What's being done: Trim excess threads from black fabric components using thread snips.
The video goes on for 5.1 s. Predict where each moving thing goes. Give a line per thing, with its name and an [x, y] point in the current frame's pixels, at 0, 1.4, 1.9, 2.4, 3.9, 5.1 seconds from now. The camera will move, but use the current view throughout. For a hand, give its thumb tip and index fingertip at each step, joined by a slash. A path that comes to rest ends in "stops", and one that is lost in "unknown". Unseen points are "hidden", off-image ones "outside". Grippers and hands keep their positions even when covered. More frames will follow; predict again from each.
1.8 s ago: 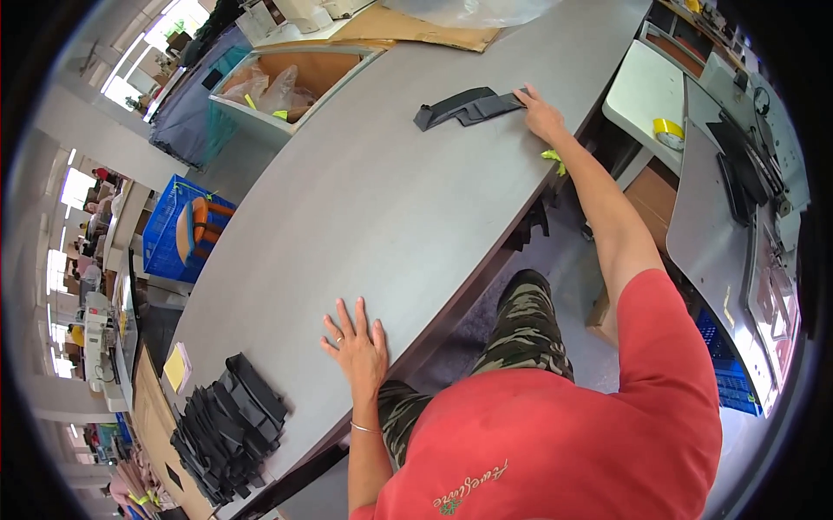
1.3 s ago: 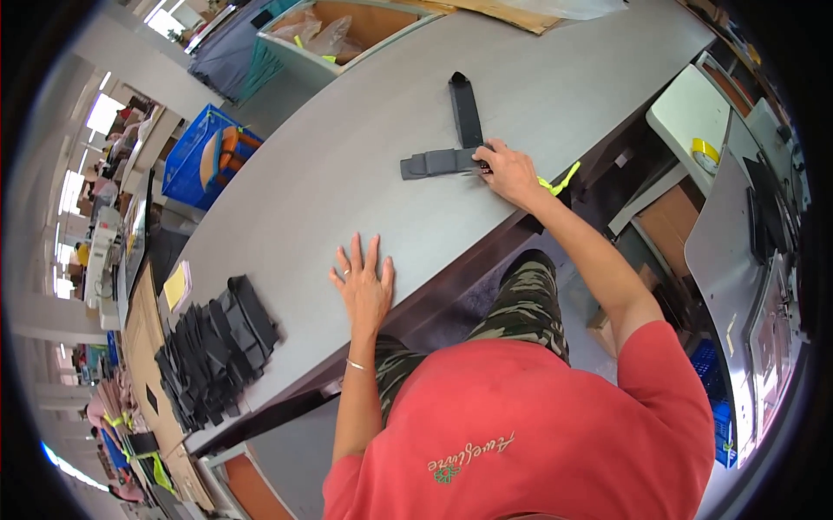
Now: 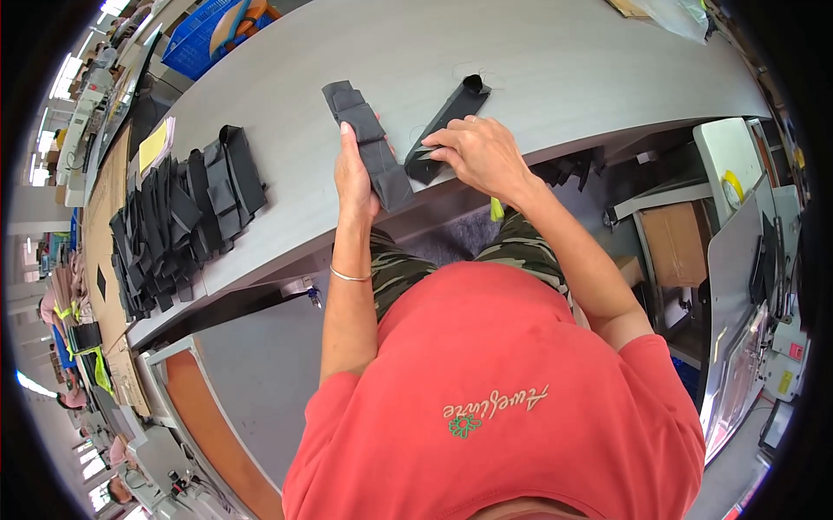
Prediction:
thread snips with neon yellow ribbon: [431, 153] [456, 109] [441, 104] [443, 101] [443, 140] [450, 128]
black fabric strip with stitched loops: [368, 144] [422, 124] [422, 137] [418, 144] [379, 121] [367, 120]
black fabric strip with curled end: [449, 122] [449, 99] stops
left hand: [338, 124]/[374, 118] [416, 142]/[415, 113] [411, 148]/[411, 123] [412, 157]/[412, 126] [381, 139]/[374, 110] [372, 150]/[352, 110]
right hand: [436, 152]/[432, 143] [437, 111]/[431, 101] [452, 110]/[439, 93] [456, 103]/[444, 94] [454, 138]/[447, 128] [459, 133]/[453, 121]

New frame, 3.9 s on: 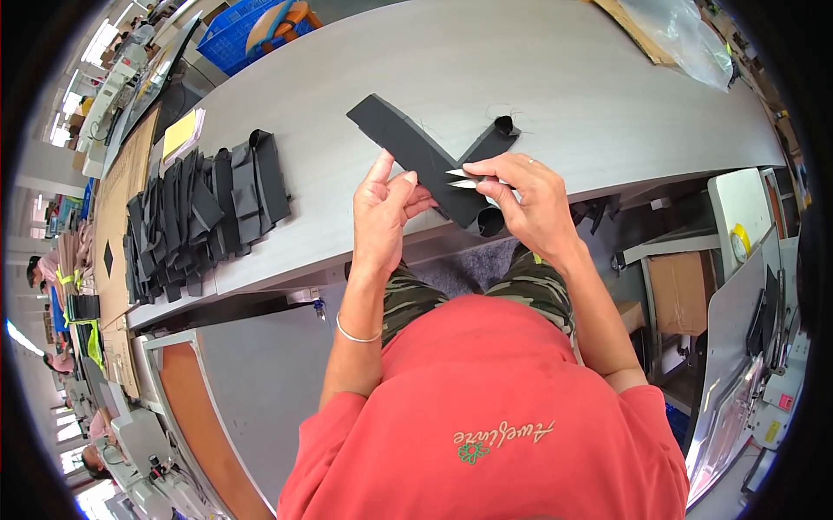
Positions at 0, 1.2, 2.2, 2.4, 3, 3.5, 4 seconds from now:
thread snips with neon yellow ribbon: [472, 179] [480, 170] [479, 165] [475, 175] [476, 175] [495, 191] [484, 167]
black fabric strip with stitched loops: [419, 159] [407, 157] [418, 170] [417, 169] [425, 173] [426, 143] [451, 156]
left hand: [413, 171]/[408, 140] [403, 181]/[388, 137] [407, 179]/[402, 143] [406, 178]/[400, 142] [412, 180]/[409, 145] [424, 141]/[420, 132] [449, 169]/[452, 163]
right hand: [483, 179]/[477, 169] [489, 175]/[484, 163] [487, 169]/[483, 163] [487, 175]/[482, 167] [486, 180]/[482, 168] [470, 199]/[470, 186] [462, 168]/[462, 170]

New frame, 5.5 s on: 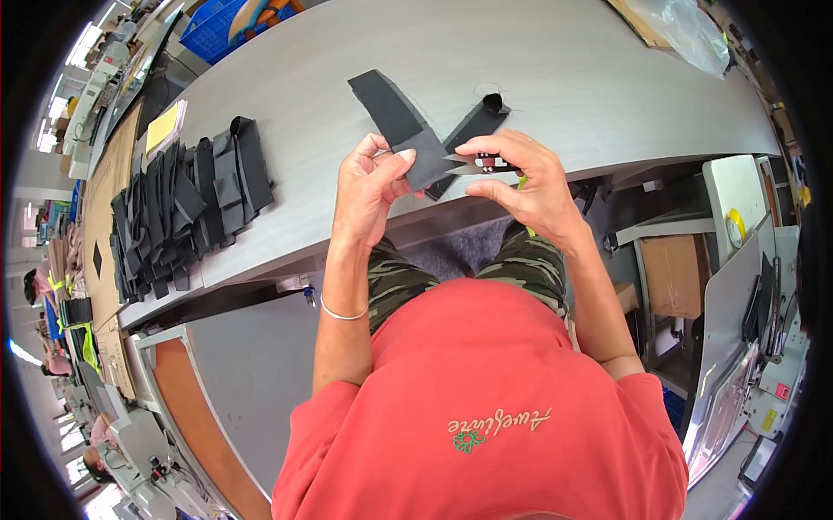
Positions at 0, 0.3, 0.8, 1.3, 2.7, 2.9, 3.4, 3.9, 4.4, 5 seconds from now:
thread snips with neon yellow ribbon: [479, 164] [500, 158] [483, 162] [452, 168] [455, 162] [466, 155] [476, 137] [460, 138] [459, 142] [457, 153]
black fabric strip with stitched loops: [401, 129] [448, 171] [422, 167] [416, 174] [416, 168] [421, 181] [434, 216] [446, 224] stops
left hand: [411, 148]/[397, 150] [418, 149]/[409, 155] [421, 174]/[417, 161] [392, 176]/[404, 177] [402, 174]/[410, 174] unknown
right hand: [473, 182]/[464, 156] [476, 162]/[469, 152] [452, 170]/[449, 152] [469, 164]/[459, 155] [468, 164]/[470, 155] [469, 157]/[473, 150] [480, 143]/[478, 125] [470, 147]/[465, 128] [473, 148]/[468, 134] [471, 156]/[462, 138]

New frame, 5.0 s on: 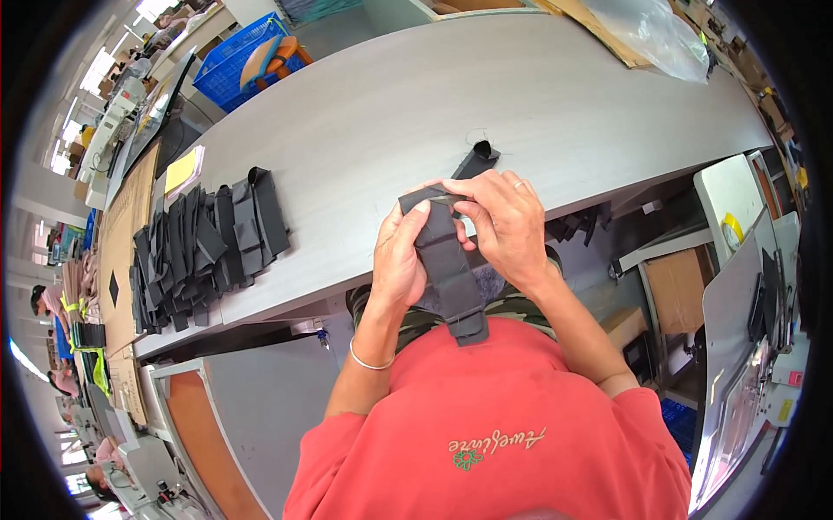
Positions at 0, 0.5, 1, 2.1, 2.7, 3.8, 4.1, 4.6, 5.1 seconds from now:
thread snips with neon yellow ribbon: [452, 199] [450, 201] [446, 198] [438, 205] [475, 197] [461, 231] [449, 249] [448, 243] [442, 250]
left hand: [421, 200]/[443, 182] [430, 206]/[445, 179] [430, 204]/[443, 176] [402, 196]/[461, 192] [401, 196]/[453, 193] [410, 201]/[438, 199] stops
right hand: [464, 201]/[454, 185] [459, 202]/[453, 190] [463, 201]/[452, 191] [460, 202]/[444, 192] [465, 204]/[453, 192] [466, 236]/[462, 225] [457, 251]/[451, 237] [456, 249]/[450, 234] [450, 253]/[448, 238]

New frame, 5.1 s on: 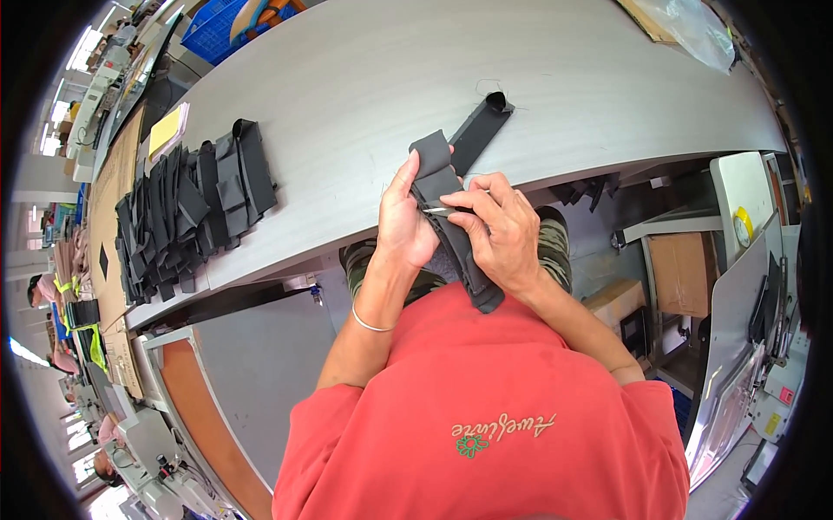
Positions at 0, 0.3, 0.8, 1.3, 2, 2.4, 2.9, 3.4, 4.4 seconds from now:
thread snips with neon yellow ribbon: [445, 211] [496, 168] [515, 167] [490, 187] [493, 171] [479, 173] [480, 195] [484, 154] [442, 154]
black fabric strip with stitched loops: [454, 229] [463, 222] [471, 234] [447, 178] [445, 149] [413, 139] [422, 148] [384, 123] [411, 118]
left hand: [407, 152]/[442, 150] [426, 155]/[466, 155] [457, 218]/[470, 206] [449, 206]/[439, 153] [419, 157]/[413, 130] [410, 155]/[418, 135] [415, 148]/[422, 123] [420, 151]/[406, 131] [449, 164]/[436, 149]
right hand: [454, 214]/[453, 197] [477, 185]/[488, 145] [493, 172]/[485, 167] [464, 190]/[456, 162] [467, 183]/[456, 136] [453, 178]/[457, 177] [465, 200]/[451, 198] [473, 169]/[464, 141] [458, 158]/[442, 140]

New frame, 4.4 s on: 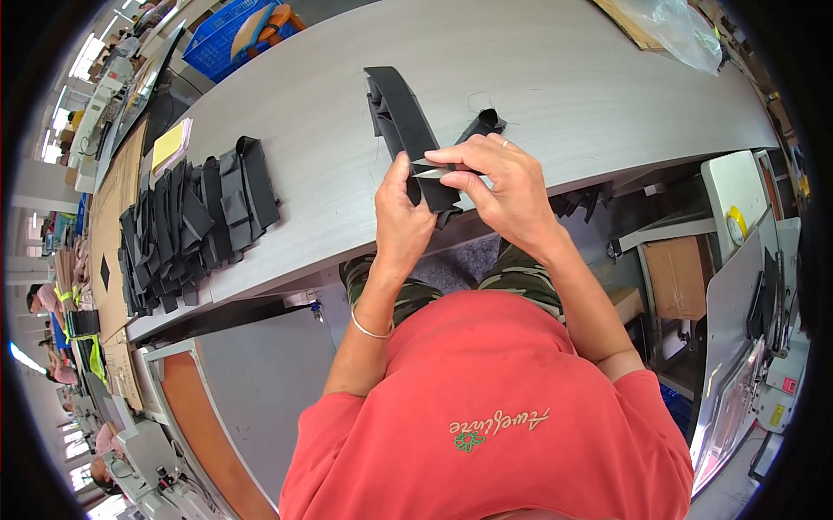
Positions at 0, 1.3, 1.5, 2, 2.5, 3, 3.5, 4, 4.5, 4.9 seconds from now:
thread snips with neon yellow ribbon: [439, 169] [485, 183] [469, 194] [475, 185] [467, 168] [457, 165] [441, 167] [433, 161] [430, 171] [419, 172]
black fabric strip with stitched loops: [409, 135] [425, 123] [400, 137] [379, 144] [372, 149] [381, 151] [383, 155] [389, 152] [399, 161] [370, 148]
left hand: [446, 178]/[433, 164] [411, 173]/[410, 150] [386, 146]/[390, 133] [402, 159]/[371, 130] [414, 175]/[358, 136] [422, 178]/[368, 138] [424, 184]/[369, 143] [426, 181]/[376, 136] [428, 191]/[380, 148] [403, 166]/[363, 133]
right hand: [454, 172]/[438, 156] [468, 185]/[472, 176] [469, 190]/[467, 179] [461, 191]/[459, 168] [470, 171]/[468, 157] [469, 169]/[468, 159] [447, 173]/[445, 159] [451, 168]/[443, 160] [443, 172]/[440, 167] [440, 177]/[432, 172]

